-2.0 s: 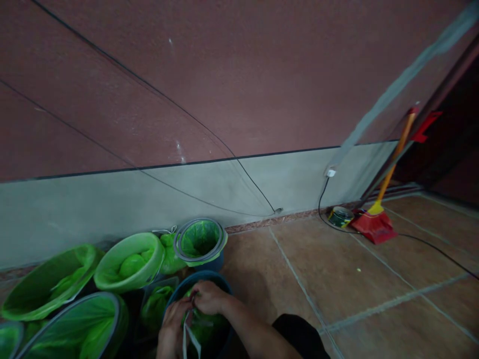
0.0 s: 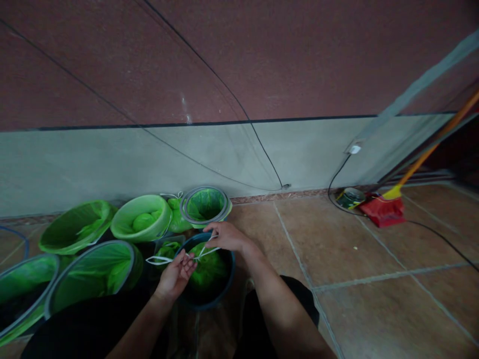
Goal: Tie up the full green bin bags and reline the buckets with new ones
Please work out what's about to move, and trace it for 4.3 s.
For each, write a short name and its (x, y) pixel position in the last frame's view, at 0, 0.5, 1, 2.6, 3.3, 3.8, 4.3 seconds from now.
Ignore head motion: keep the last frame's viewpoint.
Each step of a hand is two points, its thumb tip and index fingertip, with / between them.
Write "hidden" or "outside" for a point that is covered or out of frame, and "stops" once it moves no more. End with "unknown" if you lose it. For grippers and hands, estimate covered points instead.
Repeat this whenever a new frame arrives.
left hand: (187, 252)/(184, 258) (205, 259)/(201, 258) (203, 257)/(200, 260) (198, 258)/(197, 253) (197, 257)/(196, 259) (195, 264)/(194, 270) (196, 281)/(196, 263)
right hand: (207, 248)/(203, 235) (194, 254)/(202, 262) (197, 259)/(196, 264) (199, 256)/(196, 262) (198, 256)/(195, 253) (207, 251)/(205, 251) (207, 255)/(204, 253)

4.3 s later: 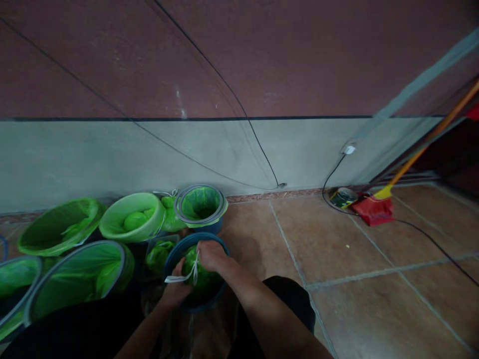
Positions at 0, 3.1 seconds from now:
full green bin bag with white drawstring: (199, 270) (192, 249)
left hand: (191, 283)/(190, 263) (169, 261)/(186, 261)
right hand: (202, 256)/(199, 254) (191, 223)/(193, 224)

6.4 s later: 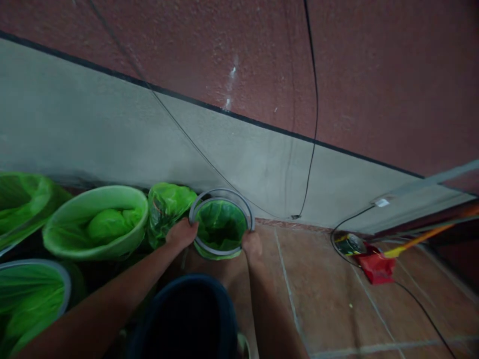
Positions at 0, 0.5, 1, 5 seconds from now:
grey bin rim ring: (222, 221) (221, 231) (223, 235) (223, 235)
left hand: (195, 226)/(191, 231) (197, 234)/(198, 236) (180, 252)/(177, 255) (100, 323)/(86, 314)

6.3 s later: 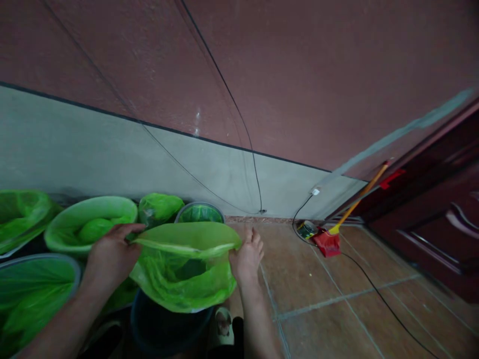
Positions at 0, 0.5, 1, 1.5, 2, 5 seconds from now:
empty green bin bag: (187, 265) (205, 268) (200, 264) (214, 267) (196, 258) (179, 256)
left hand: (135, 240)/(143, 230) (171, 247)/(178, 235) (169, 244)/(168, 240) (173, 245)/(177, 242) (157, 240)/(163, 234) (114, 230)/(116, 224)
right hand: (237, 249)/(243, 226) (189, 250)/(180, 246) (232, 239)/(223, 237) (189, 248)/(188, 235) (229, 235)/(223, 229) (235, 239)/(228, 230)

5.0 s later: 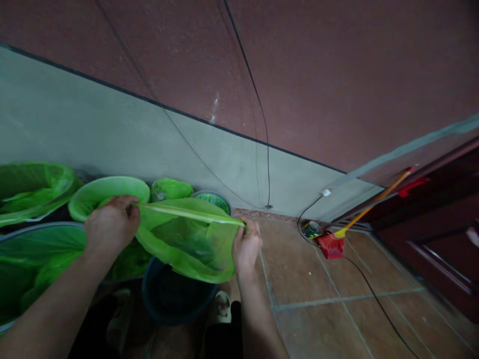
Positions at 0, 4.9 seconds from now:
empty green bin bag: (191, 237) (161, 267)
left hand: (134, 205)/(135, 200) (168, 229)/(174, 225)
right hand: (244, 228)/(239, 219) (203, 277)/(203, 264)

